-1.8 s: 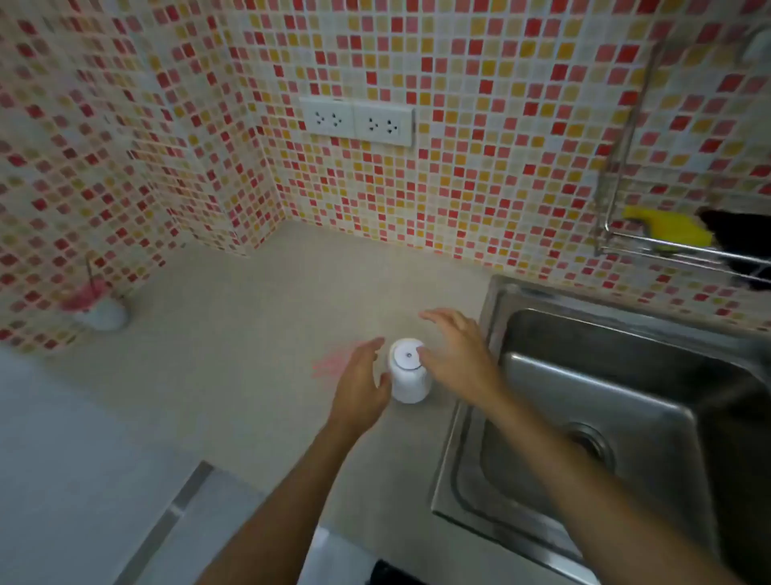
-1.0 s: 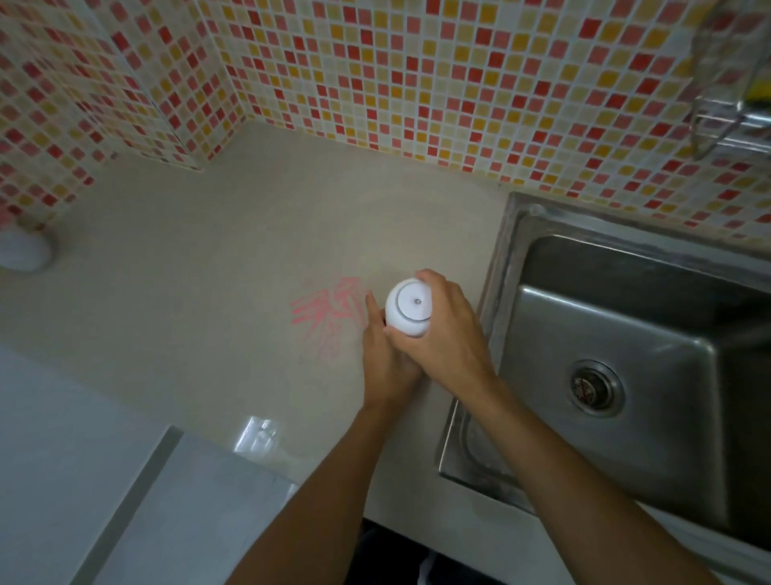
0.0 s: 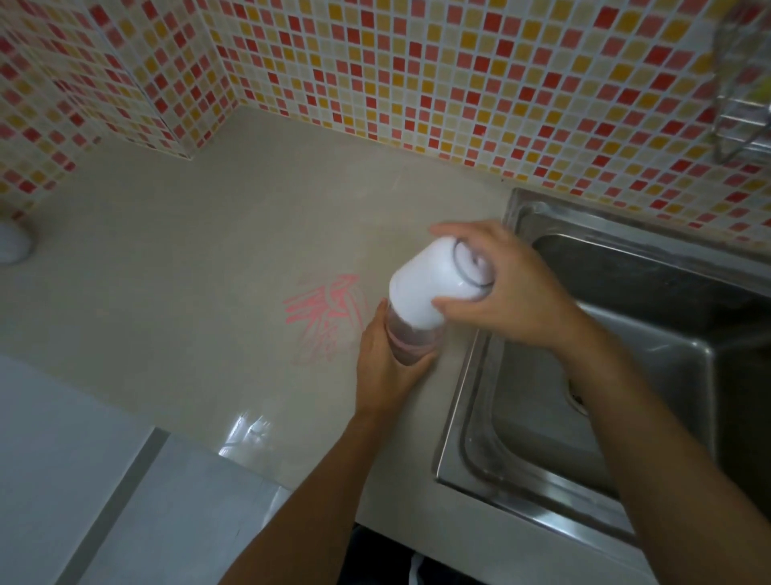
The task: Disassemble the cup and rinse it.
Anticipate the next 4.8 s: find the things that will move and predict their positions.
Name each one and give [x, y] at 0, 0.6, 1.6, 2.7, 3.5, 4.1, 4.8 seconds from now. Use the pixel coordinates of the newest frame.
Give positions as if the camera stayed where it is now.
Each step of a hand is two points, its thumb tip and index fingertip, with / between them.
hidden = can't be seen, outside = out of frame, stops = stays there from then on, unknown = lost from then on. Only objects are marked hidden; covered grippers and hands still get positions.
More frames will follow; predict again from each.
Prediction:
white cup lid: [437, 281] [469, 270] [448, 273] stops
clear plastic cup: [410, 339] [414, 323] [533, 401] [643, 388] outside outside outside
short translucent straw: hidden [474, 242] [455, 262] stops
left hand: [438, 351]/[389, 302] [436, 352]/[397, 305] [539, 438]/[523, 369] [623, 397]/[635, 359] outside outside outside
right hand: [436, 305]/[434, 229] [453, 300]/[481, 264] [619, 478]/[652, 446] [743, 457]/[770, 429] outside outside outside

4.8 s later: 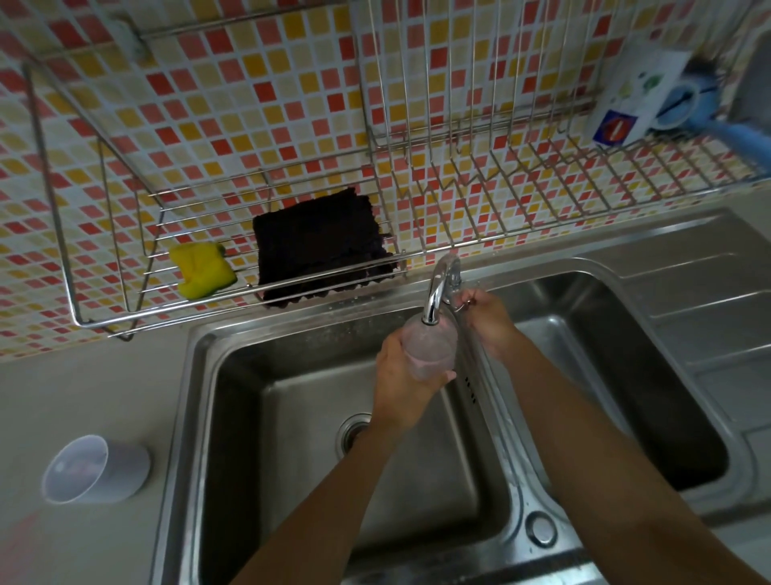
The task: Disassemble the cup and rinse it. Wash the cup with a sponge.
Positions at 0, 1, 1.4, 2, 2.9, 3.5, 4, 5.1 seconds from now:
clear plastic cup: [429, 346] [396, 412] [381, 404] [304, 454] [189, 433] [215, 424] [274, 417] [317, 395]
yellow sponge: [201, 269] [201, 269] [201, 269] [201, 269] [100, 272] [221, 456] [289, 433] [332, 392]
left hand: [457, 376]/[420, 332] [398, 441]/[383, 397] [372, 433]/[361, 380] [319, 479]/[282, 430] [194, 461]/[163, 414] [217, 452]/[203, 388] [269, 450]/[264, 391] [324, 433]/[312, 360]
right hand: [467, 321]/[454, 308] [489, 400]/[481, 365] [483, 402]/[471, 371] [337, 411]/[323, 371] [97, 299]/[65, 246] [250, 480]/[207, 465] [319, 443]/[273, 437] [369, 403]/[330, 404]

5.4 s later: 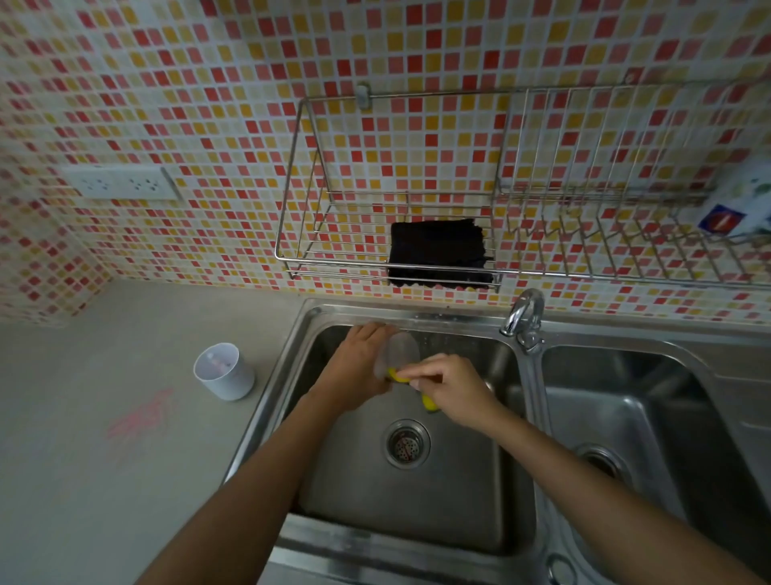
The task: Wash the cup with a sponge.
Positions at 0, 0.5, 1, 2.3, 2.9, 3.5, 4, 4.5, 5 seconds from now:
clear plastic cup: [398, 356] [388, 362] [381, 350] [372, 358] [389, 358] [385, 363] [377, 362] [377, 359] [366, 361]
yellow sponge: [412, 386] [405, 384] [390, 370] [383, 384] [396, 380] [399, 364] [395, 367] [401, 389] [373, 381]
left hand: [390, 388]/[395, 327] [387, 395]/[392, 333] [394, 383]/[376, 329] [387, 393]/[374, 336] [393, 389]/[391, 333] [391, 395]/[392, 336] [381, 396]/[386, 347] [387, 392]/[379, 335] [366, 393]/[375, 337]
right hand: [414, 379]/[398, 369] [408, 389]/[398, 378] [402, 365]/[386, 358] [398, 381]/[375, 380] [411, 378]/[391, 374] [425, 381]/[394, 369] [410, 395]/[389, 378] [397, 373]/[381, 371] [391, 388]/[372, 379]

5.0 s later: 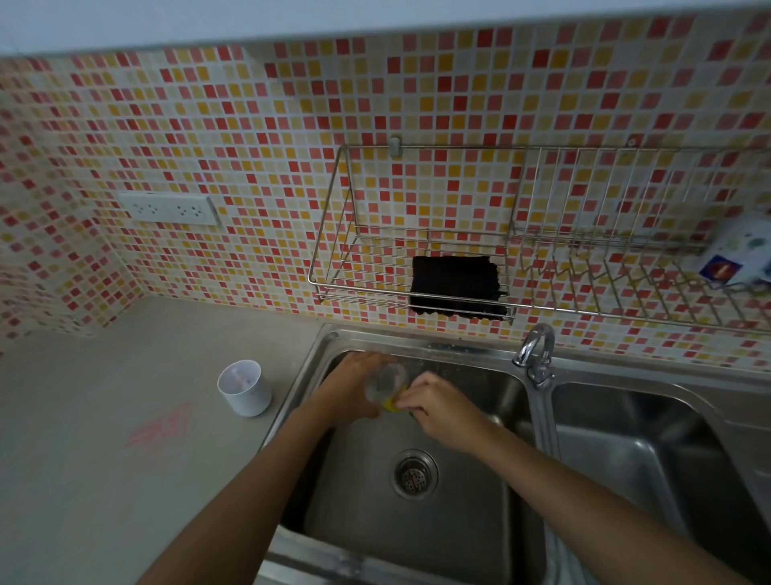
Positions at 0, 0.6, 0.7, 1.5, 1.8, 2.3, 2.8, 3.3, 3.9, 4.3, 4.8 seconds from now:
clear plastic cup: [385, 384] [388, 388] [387, 385] [349, 372] [347, 373] [343, 380] [339, 374] [343, 378] [340, 365] [338, 366] [367, 381]
yellow sponge: [392, 403] [398, 385] [390, 400] [356, 379] [345, 393] [350, 376] [351, 376] [351, 388] [352, 253] [368, 275] [378, 280]
left hand: [384, 415]/[394, 362] [386, 416]/[400, 363] [383, 414]/[398, 361] [356, 408]/[355, 350] [348, 402]/[356, 348] [337, 408]/[353, 354] [337, 405]/[350, 351] [342, 411]/[353, 358] [341, 395]/[344, 340] [341, 396]/[344, 342] [369, 412]/[369, 359]
right hand: [408, 411]/[390, 402] [419, 411]/[402, 397] [407, 413]/[389, 404] [366, 398]/[355, 384] [360, 396]/[344, 390] [368, 403]/[347, 386] [368, 399]/[348, 381] [372, 399]/[348, 387] [359, 247]/[362, 238] [380, 271]/[372, 275] [421, 375]/[420, 354]

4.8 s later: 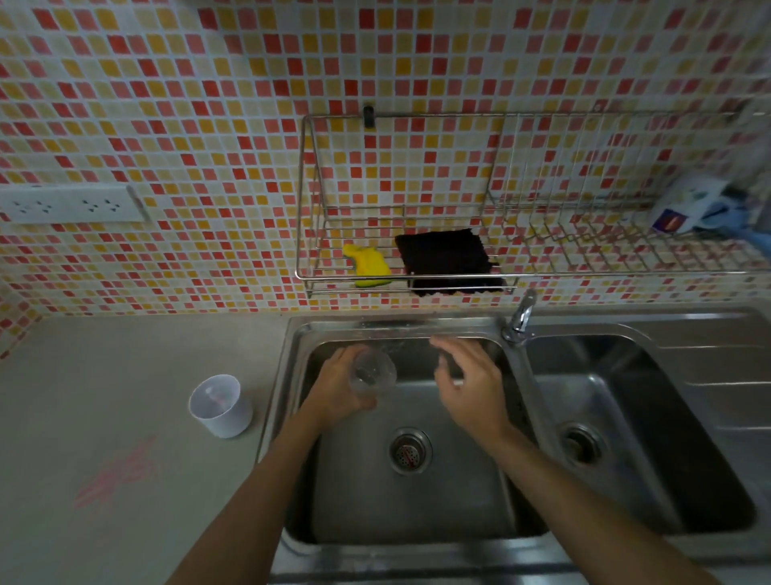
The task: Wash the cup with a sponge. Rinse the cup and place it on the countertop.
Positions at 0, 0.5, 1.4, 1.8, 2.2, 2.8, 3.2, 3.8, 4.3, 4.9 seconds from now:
clear plastic cup: [372, 373] [474, 381] [506, 382] [505, 395] [497, 380] [492, 376] [497, 371] [458, 393] [422, 486] [376, 465]
left hand: [381, 404]/[368, 349] [488, 408]/[468, 358] [521, 407]/[515, 364] [524, 420]/[505, 372] [521, 403]/[496, 361] [515, 396]/[493, 358] [520, 391]/[492, 350] [486, 416]/[452, 382] [433, 517]/[420, 457] [391, 500]/[420, 463]
right hand: [442, 358]/[434, 337] [515, 353]/[514, 325] [520, 373]/[502, 337] [524, 367]/[503, 337] [524, 371]/[497, 343] [529, 357]/[523, 338] [527, 358]/[523, 340] [516, 419]/[507, 407] [481, 504]/[476, 482] [478, 503]/[485, 461]

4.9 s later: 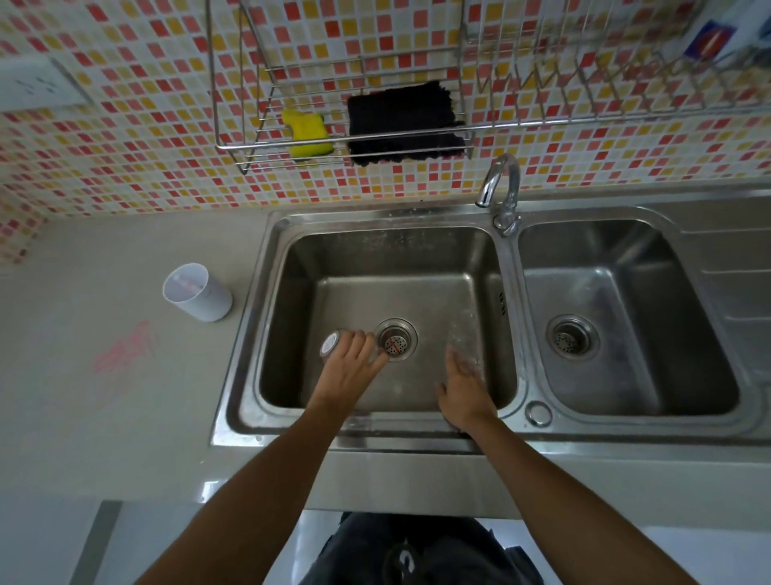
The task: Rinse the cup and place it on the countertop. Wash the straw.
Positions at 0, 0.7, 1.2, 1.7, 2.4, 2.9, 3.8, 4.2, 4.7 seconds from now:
clear plastic cup: [340, 346] [278, 345] [180, 342] [163, 355] stops
yellow sponge: [308, 134] [308, 134] [308, 134] [308, 134] [308, 134] [308, 134] [257, 199] [339, 210] [359, 219]
short translucent straw: [186, 283] [186, 283] [186, 283] [183, 286] [181, 286] [177, 248] [261, 215] [329, 223] [350, 223]
left hand: [350, 375]/[379, 344] [299, 373]/[286, 332] [196, 360]/[147, 329] [148, 345]/[121, 329] [165, 278]/[174, 277] [150, 238]/[156, 231] [258, 216]/[257, 214] [314, 220]/[314, 217] [345, 221]/[348, 221]
right hand: [439, 382]/[452, 345] [394, 393]/[397, 368] [208, 315]/[223, 273] [179, 315]/[197, 267] [168, 306]/[195, 264] [169, 120]/[165, 107] [279, 213]/[275, 186] [353, 228]/[346, 197] [365, 235]/[352, 199]

